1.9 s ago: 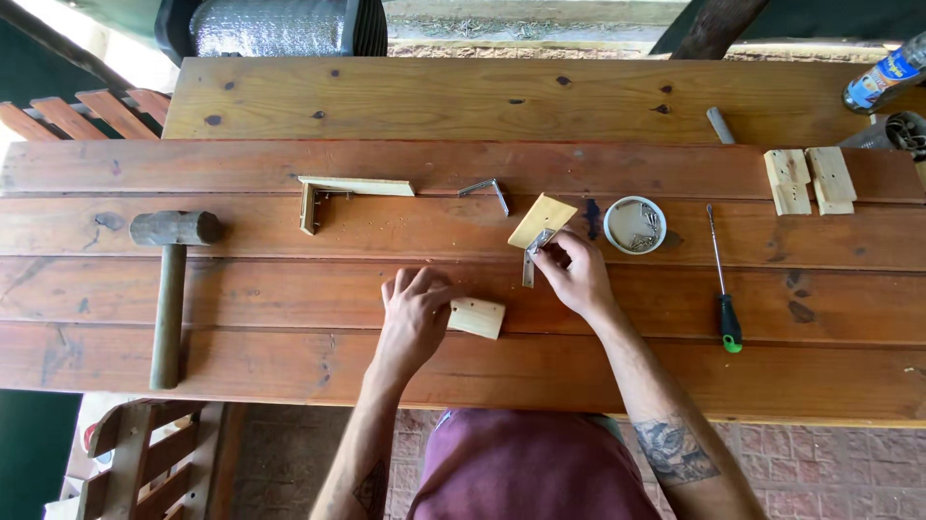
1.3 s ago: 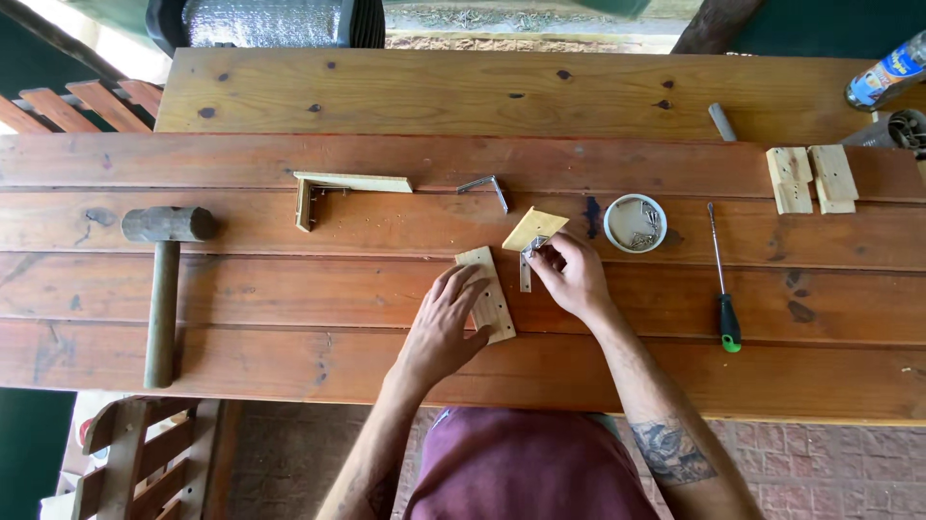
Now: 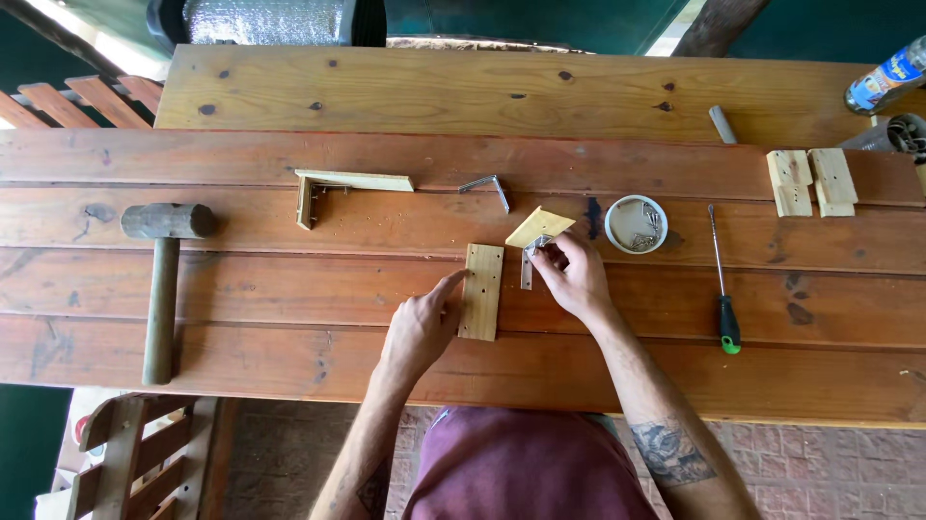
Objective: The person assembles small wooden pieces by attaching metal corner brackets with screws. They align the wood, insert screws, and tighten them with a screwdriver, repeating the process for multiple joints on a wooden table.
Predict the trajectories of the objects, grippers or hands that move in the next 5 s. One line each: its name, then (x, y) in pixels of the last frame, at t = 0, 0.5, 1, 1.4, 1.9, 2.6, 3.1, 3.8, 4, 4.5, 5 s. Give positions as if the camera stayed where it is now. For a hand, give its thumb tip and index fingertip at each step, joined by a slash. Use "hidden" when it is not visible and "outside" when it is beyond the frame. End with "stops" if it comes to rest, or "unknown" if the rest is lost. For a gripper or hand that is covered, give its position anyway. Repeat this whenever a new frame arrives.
flat wooden plank with holes: (482, 292) (510, 301) (500, 289) (509, 297) (514, 300) (515, 300) (516, 299) (519, 302) stops
small wooden piece with metal corner bracket: (540, 228) (540, 233) (562, 220) (541, 234) (525, 235) stops
left hand: (454, 306)/(462, 274) (487, 315)/(493, 292) (498, 318)/(478, 299) (507, 326)/(501, 300) (511, 325)/(509, 293) (511, 323)/(521, 285) (513, 325)/(520, 286) (516, 314)/(521, 290) (523, 300)/(518, 294) (523, 288)/(517, 291) (525, 290)/(521, 266)
right hand: (532, 249)/(542, 251) (533, 248)/(541, 246) (546, 242)/(555, 245) (535, 248)/(544, 248) (527, 246)/(536, 247) (523, 246)/(533, 243) (528, 249)/(532, 245) (664, 211)/(662, 195) (649, 232)/(649, 224) (647, 224)/(650, 222) (649, 227)/(657, 228)

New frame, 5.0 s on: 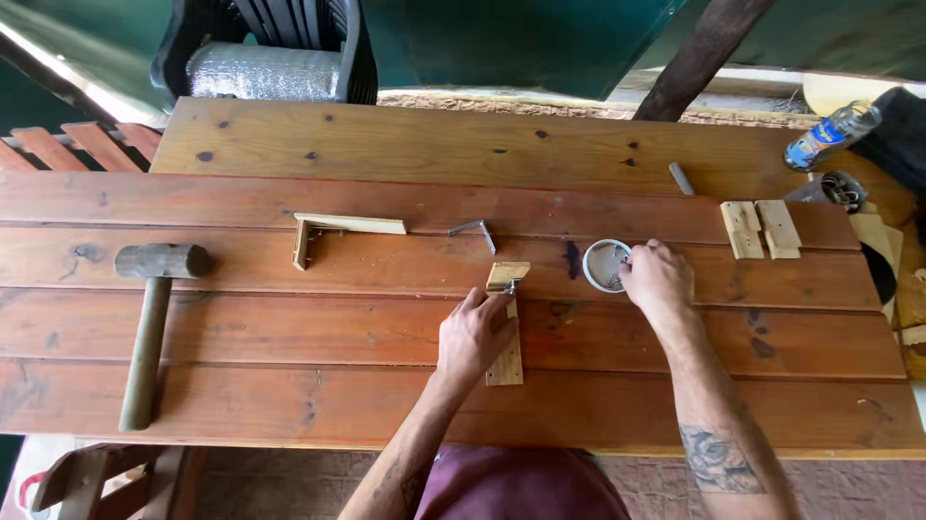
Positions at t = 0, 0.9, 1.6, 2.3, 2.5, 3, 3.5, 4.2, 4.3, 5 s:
screwdriver with black and green handle: (691, 317) (691, 317) (691, 317) (691, 317) (691, 317) (691, 317) (691, 317) (691, 317) (691, 317) (583, 293)
left hand: (513, 326)/(509, 302) (512, 325)/(506, 299) (514, 324)/(506, 296) (514, 323)/(505, 301) (509, 313)/(505, 306) stops
right hand: (624, 267)/(630, 268) (544, 293)/(544, 288) (529, 303)/(528, 301) (513, 298)/(514, 295) (514, 298)/(513, 296) (513, 297)/(513, 295) (509, 309)/(511, 300) (622, 310)/(627, 292) (665, 333)/(692, 312) (603, 300)/(630, 258)

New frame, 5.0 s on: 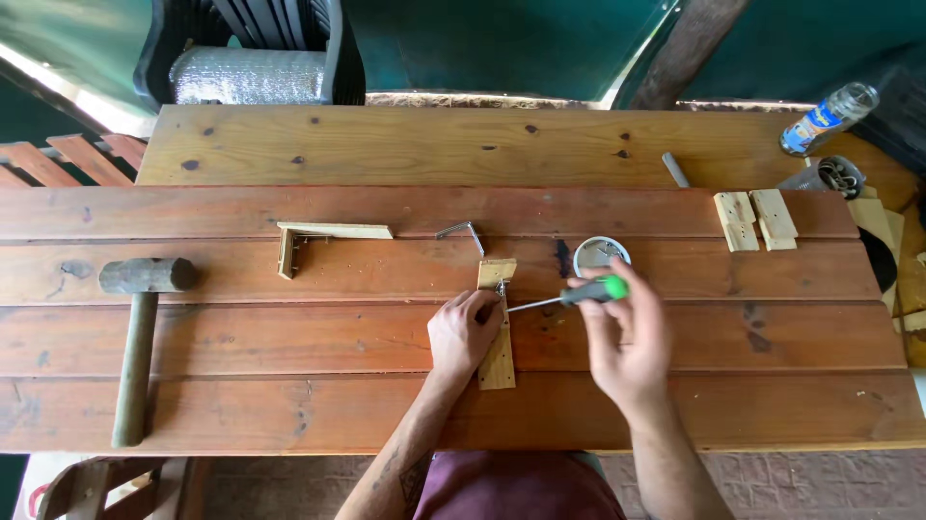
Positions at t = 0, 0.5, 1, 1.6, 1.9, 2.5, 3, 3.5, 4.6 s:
screwdriver with black and green handle: (567, 298) (546, 292) (541, 294) (533, 288) (524, 284) (518, 300) (521, 297) (531, 298) (517, 301)
right hand: (589, 303)/(615, 260) (560, 300)/(576, 260) (555, 301)/(561, 259) (536, 290)/(544, 256) (533, 285)/(538, 255) (513, 309)/(508, 289) (524, 302)/(526, 283) (530, 302)/(552, 282) (516, 310)/(515, 299)

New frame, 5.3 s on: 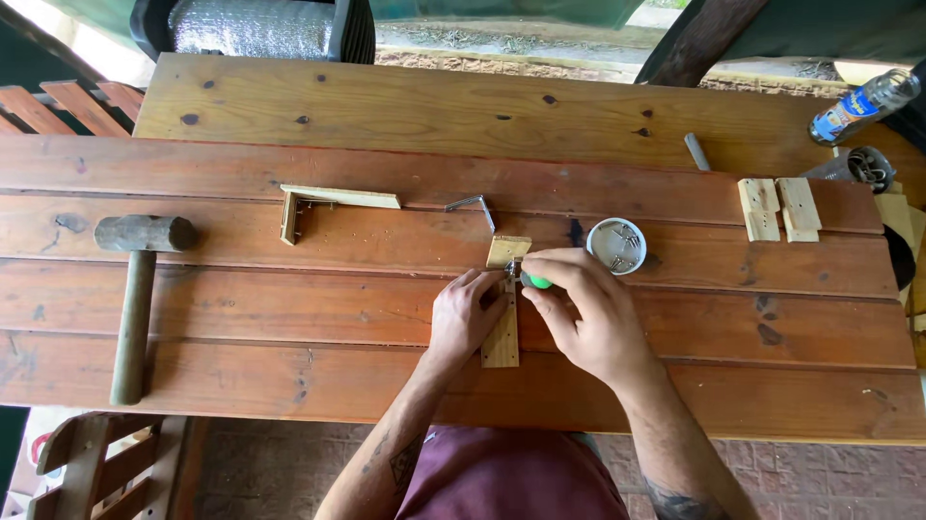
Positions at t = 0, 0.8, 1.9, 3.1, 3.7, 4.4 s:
screwdriver with black and green handle: (531, 279) (631, 265) (599, 276) (599, 276) (603, 280) (570, 299)
left hand: (507, 299)/(503, 277) (506, 300)/(504, 280) (510, 300)/(505, 284) (513, 308)/(507, 298) stops
right hand: (527, 287)/(525, 263) (675, 278)/(701, 271) (614, 258)/(616, 253) (520, 306)/(519, 308) (626, 322)/(629, 300) (587, 305)/(605, 264)

